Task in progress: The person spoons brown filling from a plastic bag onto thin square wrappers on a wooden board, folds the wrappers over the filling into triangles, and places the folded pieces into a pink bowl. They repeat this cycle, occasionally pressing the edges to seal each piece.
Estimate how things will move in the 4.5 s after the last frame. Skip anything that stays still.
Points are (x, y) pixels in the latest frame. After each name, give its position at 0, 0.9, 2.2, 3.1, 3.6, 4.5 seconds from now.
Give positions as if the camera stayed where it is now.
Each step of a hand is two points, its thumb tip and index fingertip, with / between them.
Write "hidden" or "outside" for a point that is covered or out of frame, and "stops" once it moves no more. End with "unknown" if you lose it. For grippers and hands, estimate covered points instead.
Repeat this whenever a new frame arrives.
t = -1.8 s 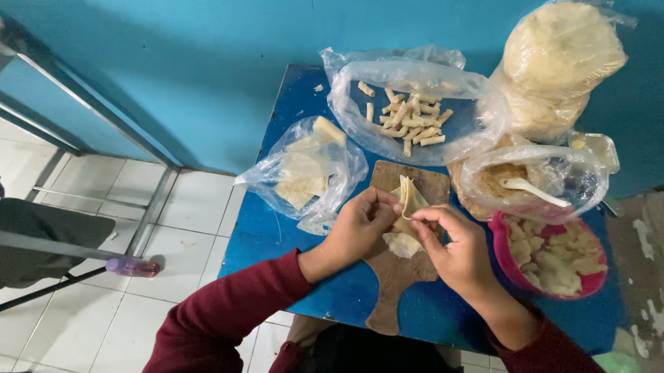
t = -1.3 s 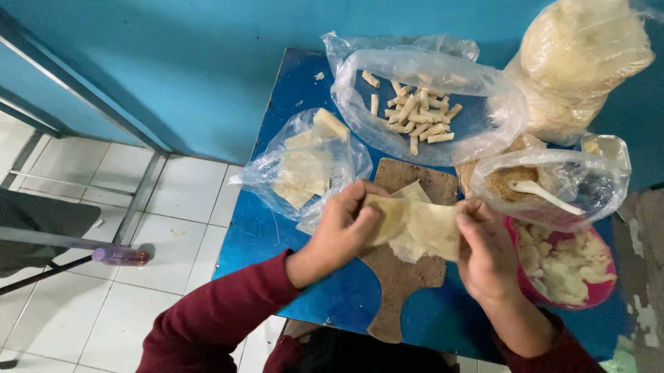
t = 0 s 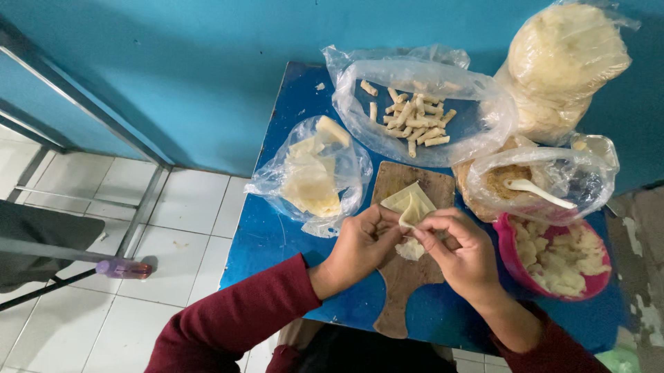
thin pale yellow square wrapper: (409, 216) (382, 201) (420, 255) (418, 261) stops
thin pale yellow square wrapper: (415, 216) (416, 240) stops
left hand: (403, 229)/(404, 221) (371, 194)/(370, 197) (409, 258)/(411, 221) (307, 200)/(314, 190) (309, 221)/(310, 209) (383, 319)/(416, 305)
right hand: (421, 237)/(424, 232) (423, 256)/(425, 247) (431, 260)/(433, 226) (436, 235)/(443, 216) (541, 260)/(560, 240) (532, 297)/(540, 284)

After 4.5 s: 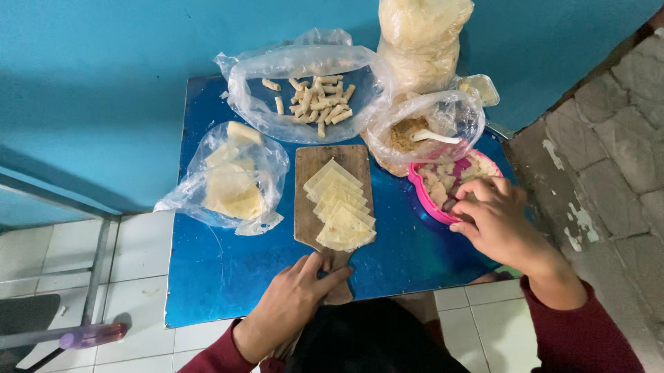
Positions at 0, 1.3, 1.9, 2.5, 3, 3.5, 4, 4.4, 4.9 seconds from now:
left hand: (324, 290)/(348, 268) (328, 222)/(319, 185) (329, 225)/(315, 185) (327, 224)/(313, 185) (329, 222)/(311, 183) (327, 227)/(312, 184) (326, 226)/(310, 185) (326, 226)/(309, 185) (323, 224)/(303, 186)
right hand: (454, 230)/(457, 216) (383, 238)/(360, 218) (386, 210)/(354, 205) (376, 195)/(336, 189) (372, 217)/(331, 218) (371, 186)/(324, 190) (366, 170)/(322, 166) (339, 182)/(313, 159) (359, 186)/(322, 179)

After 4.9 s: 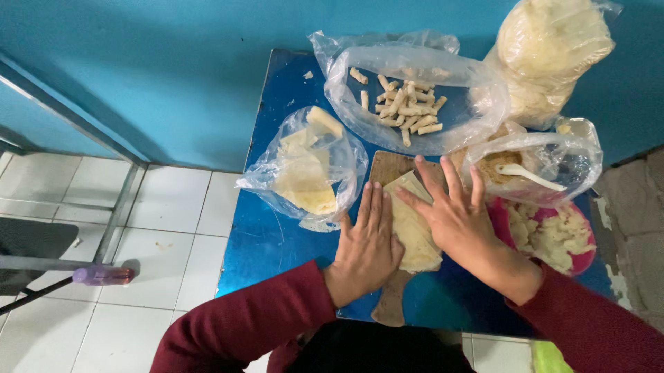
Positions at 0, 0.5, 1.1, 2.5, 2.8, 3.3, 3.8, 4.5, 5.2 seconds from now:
right hand: (437, 208)/(399, 190) (411, 261)/(409, 213) (449, 256)/(411, 245) (444, 182)/(415, 168) (445, 201)/(405, 176) (470, 210)/(432, 193) (464, 209)/(433, 205) (455, 217)/(420, 202) (446, 213)/(413, 203)

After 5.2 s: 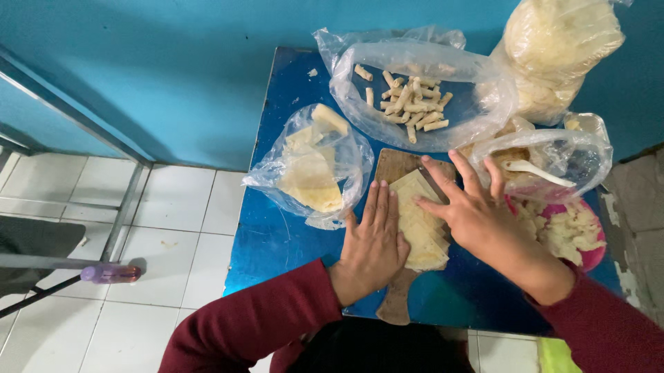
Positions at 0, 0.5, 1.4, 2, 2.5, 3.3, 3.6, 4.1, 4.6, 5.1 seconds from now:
white plastic spoon: (539, 173) (539, 173) (539, 173) (539, 173) (531, 168) (530, 158) (537, 162) (552, 158) (573, 165) (577, 156)
left hand: (400, 235)/(389, 192) (399, 236)/(389, 193) (399, 236)/(390, 193) (399, 237)/(395, 191) (399, 238)/(394, 189) (569, 123)/(581, 105) (565, 115)/(560, 105) (567, 119)/(561, 116) (575, 118)/(592, 104) (538, 130)/(577, 105)
right hand: (453, 210)/(419, 200) (446, 193)/(409, 176) (473, 262)/(437, 249) (550, 264)/(545, 238) (567, 183)/(545, 169) (560, 184)/(553, 170) (565, 182)/(559, 170) (591, 184)/(585, 169) (600, 185)/(596, 172) (602, 154)/(591, 147)

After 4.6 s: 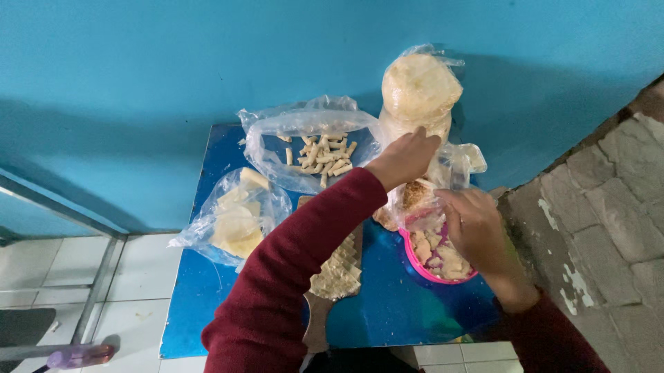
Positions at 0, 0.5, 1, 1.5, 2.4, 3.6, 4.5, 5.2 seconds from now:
white plastic spoon: (431, 191) (437, 183) (445, 188) (386, 248) (353, 266) (403, 196) stops
thin pale yellow square wrapper: (336, 280) (336, 280) (336, 280) (336, 280) (336, 280) (341, 264) (344, 268) (345, 270)
left hand: (427, 154)/(437, 142) (400, 167)/(419, 146) (334, 334)/(342, 299) (327, 335)/(321, 302) (311, 272)/(305, 269) (325, 273)/(322, 255) (324, 268)/(328, 248) (332, 287)/(331, 263)
right hand: (445, 205)/(439, 195) (445, 180)/(441, 175) (467, 180)/(461, 179) (411, 239)/(404, 238) (378, 280)/(369, 272) (386, 234)/(386, 211) (347, 269)/(353, 253) (346, 271)/(341, 263)

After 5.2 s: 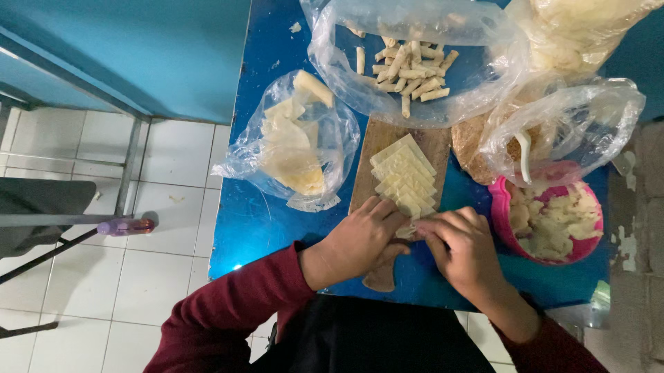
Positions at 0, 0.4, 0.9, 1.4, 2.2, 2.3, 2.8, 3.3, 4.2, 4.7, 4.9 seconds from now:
thin pale yellow square wrapper: (412, 223) (411, 217) (408, 213) (407, 206) (410, 202) (408, 202) (407, 200) (406, 195) (425, 202) stops
left hand: (405, 250)/(407, 221) (406, 229)/(396, 219) (399, 227)/(402, 213) (395, 212)/(398, 209) (391, 217)/(404, 201) (390, 218)/(404, 203) (393, 215)/(401, 196) (388, 209)/(399, 186) (415, 221)/(423, 200) (427, 209)/(424, 192) (424, 208)/(423, 191)
right hand: (423, 233)/(418, 223) (420, 224)/(423, 219) (416, 229)/(413, 220) (419, 218)/(419, 211) (420, 213)/(419, 201) (422, 215)/(416, 204) (420, 208)/(412, 200) (419, 204)/(411, 194) (440, 205)/(441, 187) (444, 220)/(437, 203) (460, 211)/(444, 200)

